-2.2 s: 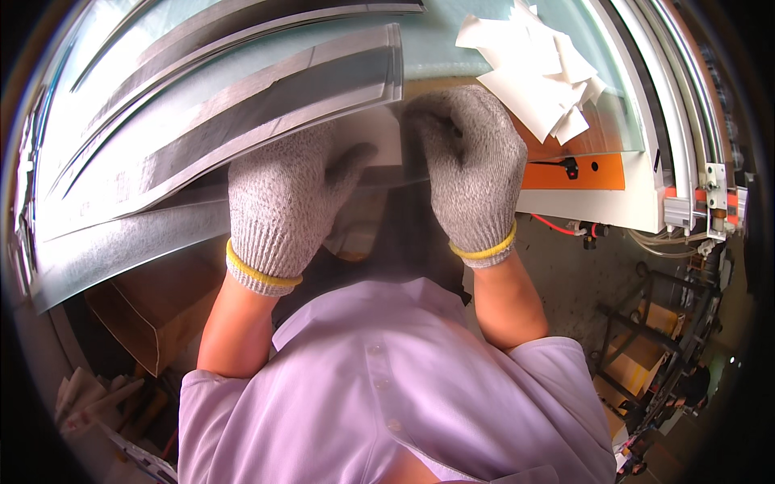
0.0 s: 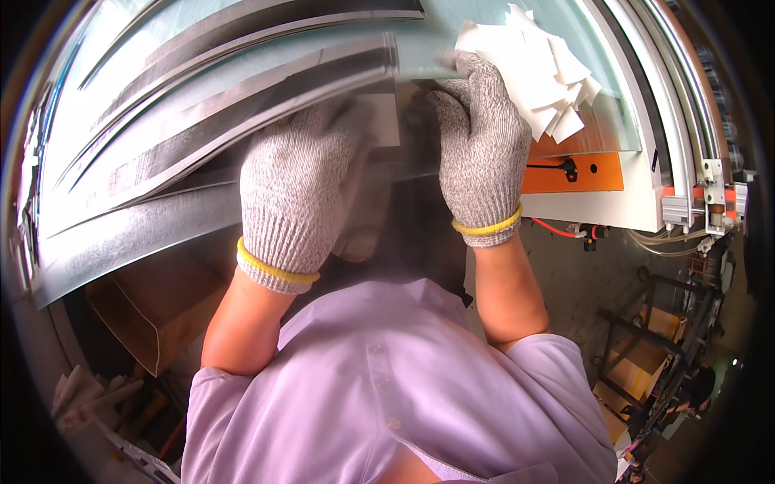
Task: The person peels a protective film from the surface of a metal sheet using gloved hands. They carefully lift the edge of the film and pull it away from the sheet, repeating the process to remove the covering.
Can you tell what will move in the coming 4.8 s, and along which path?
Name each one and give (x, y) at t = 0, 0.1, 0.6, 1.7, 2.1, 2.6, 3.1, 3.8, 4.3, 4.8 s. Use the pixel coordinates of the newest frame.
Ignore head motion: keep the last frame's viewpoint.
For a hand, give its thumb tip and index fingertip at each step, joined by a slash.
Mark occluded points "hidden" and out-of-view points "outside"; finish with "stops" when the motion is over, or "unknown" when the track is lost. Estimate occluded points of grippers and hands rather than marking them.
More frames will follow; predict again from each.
white paper slip: (378, 121) (376, 122) (378, 123) (361, 126) (512, 73) (425, 56) (463, 34) hidden hidden hidden
left hand: (357, 143)/(363, 113) (356, 136)/(367, 108) (352, 143)/(369, 114) (366, 172)/(329, 94) (359, 164)/(313, 76) (342, 147)/(308, 90) (342, 138)/(335, 95) (342, 139)/(352, 102) stops
right hand: (431, 96)/(428, 66) (422, 93)/(423, 81) (417, 97)/(415, 89) (392, 103)/(402, 93) (546, 80)/(547, 78) (404, 120)/(399, 103) (456, 80)/(432, 53) (401, 89)/(402, 82) stops

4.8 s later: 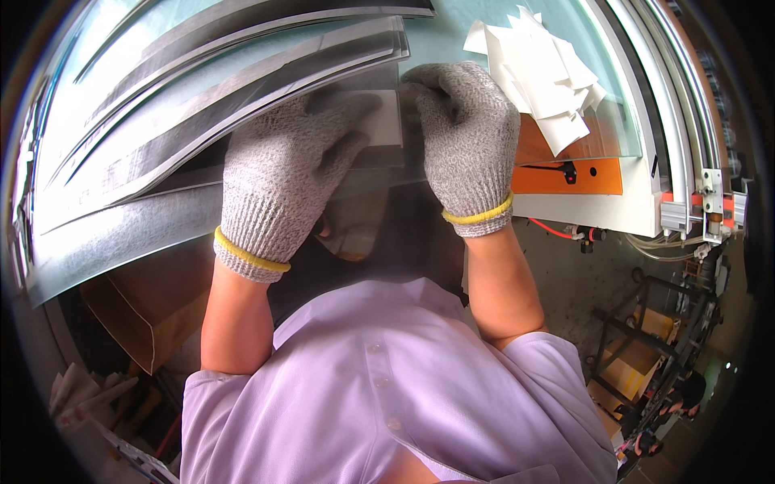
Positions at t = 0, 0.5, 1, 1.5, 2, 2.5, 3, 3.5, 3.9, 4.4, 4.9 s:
bunch of long dark film-covered sheets: (245, 97) (245, 97) (247, 97) (243, 96) (240, 108) (239, 113) (238, 106) (233, 106) (236, 111) stops
white paper slip: (378, 119) (378, 119) (379, 119) (375, 119) (364, 119) (358, 128) (519, 72) (520, 72) hidden hidden hidden
left hand: (347, 140)/(359, 103) (346, 139)/(360, 104) (342, 141)/(355, 107) (350, 141)/(352, 95) (364, 155)/(339, 81) (380, 169)/(330, 88) (367, 168)/(324, 82) (356, 145)/(317, 89) (363, 170)/(327, 85) (360, 155)/(327, 92) (365, 158)/(332, 87)
right hand: (414, 91)/(413, 86) (414, 92)/(414, 84) (413, 91)/(412, 85) (425, 91)/(422, 79) (400, 95)/(405, 87) (382, 118)/(389, 99) (547, 92)/(548, 74) (438, 119)/(437, 104) (442, 129)/(440, 116) (439, 134)/(438, 121) (423, 127)/(422, 116)

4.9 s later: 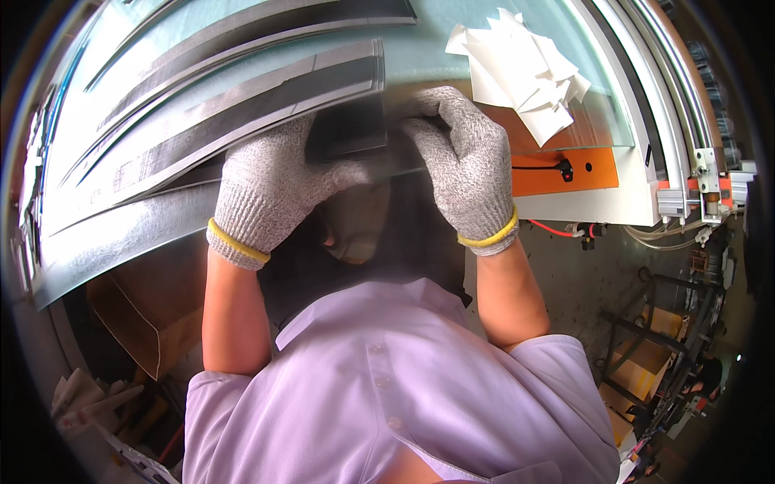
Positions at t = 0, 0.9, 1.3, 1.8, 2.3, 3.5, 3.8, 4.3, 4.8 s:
bunch of long dark film-covered sheets: (234, 116) (226, 101) (227, 87) (229, 87) (232, 87) (235, 87) (235, 88) (230, 90) (223, 98)
white paper slip: hidden (361, 113) (361, 133) (363, 133) (363, 132) (364, 136) (363, 134) (354, 130) (341, 141)
left hand: (356, 156)/(324, 92) (334, 127)/(324, 92) (331, 136)/(337, 106) (329, 138)/(347, 104) (331, 138)/(349, 104) (333, 141)/(349, 105) (332, 141)/(348, 105) (341, 143)/(318, 70) (333, 192)/(298, 85)
right hand: (407, 124)/(407, 113) (385, 85)/(379, 73) (408, 103)/(405, 97) (400, 109)/(400, 103) (406, 107)/(407, 99) (399, 114)/(399, 105) (403, 110)/(401, 102) (413, 106)/(403, 84) (377, 113)/(384, 107)

